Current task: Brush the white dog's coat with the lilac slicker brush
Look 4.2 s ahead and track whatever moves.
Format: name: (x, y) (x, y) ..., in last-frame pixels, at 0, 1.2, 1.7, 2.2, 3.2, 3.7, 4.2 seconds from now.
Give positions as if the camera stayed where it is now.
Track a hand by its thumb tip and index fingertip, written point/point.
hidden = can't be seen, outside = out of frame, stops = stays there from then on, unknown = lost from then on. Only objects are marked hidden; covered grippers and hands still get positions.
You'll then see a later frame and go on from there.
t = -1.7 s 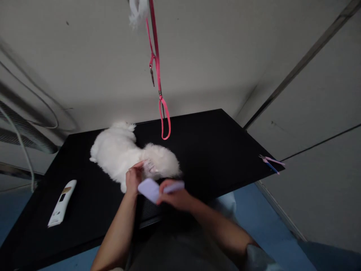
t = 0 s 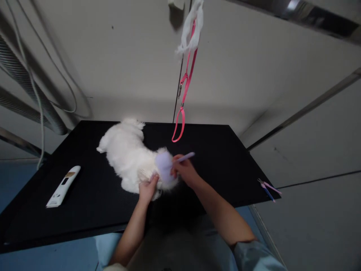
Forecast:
lilac slicker brush: (167, 165) (169, 163) (163, 167) (157, 174) (161, 161) (160, 174) (164, 172)
right hand: (176, 156)/(177, 158) (173, 154)/(175, 157) (166, 150)/(168, 153) (159, 155)/(162, 157) (162, 150)/(165, 152) (165, 156)/(168, 156) (168, 158)/(171, 158)

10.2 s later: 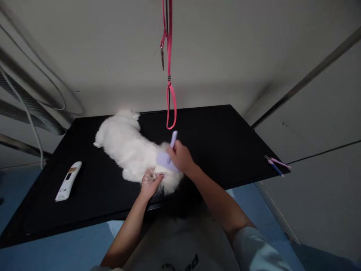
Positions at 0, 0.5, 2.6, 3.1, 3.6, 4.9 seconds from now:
lilac slicker brush: (168, 159) (167, 172) (156, 174) (155, 162) (133, 156) (140, 118)
small white dog: (132, 150) (130, 147) hidden (124, 142) (121, 141) (121, 145)
left hand: (164, 176)/(159, 174) (149, 163)/(148, 163) unknown
right hand: (167, 150)/(170, 151) (178, 155)/(179, 155) (164, 160)/(166, 158) (167, 155)/(168, 156) (148, 149)/(149, 150) (136, 121)/(139, 121)

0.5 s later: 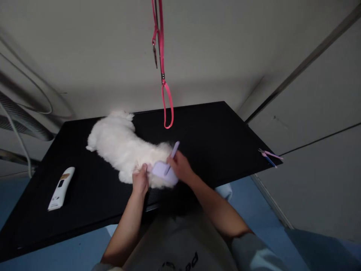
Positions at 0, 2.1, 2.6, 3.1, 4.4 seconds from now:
lilac slicker brush: (166, 171) (154, 174) (153, 163) (130, 157) (135, 118)
small white dog: (125, 148) hidden (119, 144) (115, 143) (116, 146)
right hand: (176, 154)/(177, 154) (162, 160)/(164, 158) (165, 155)/(166, 155) (145, 149)/(146, 150) (131, 121)/(133, 121)

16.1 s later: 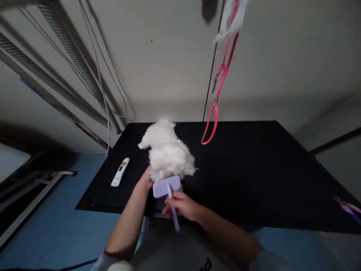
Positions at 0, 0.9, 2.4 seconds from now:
lilac slicker brush: (168, 189) (173, 180) (177, 161)
small white dog: (167, 151) (169, 145) (170, 140)
left hand: (163, 162)/(165, 162) (162, 166)/(163, 154) (169, 129)/(170, 134)
right hand: (166, 202)/(167, 203) (174, 189)/(175, 189) (172, 163)/(174, 169)

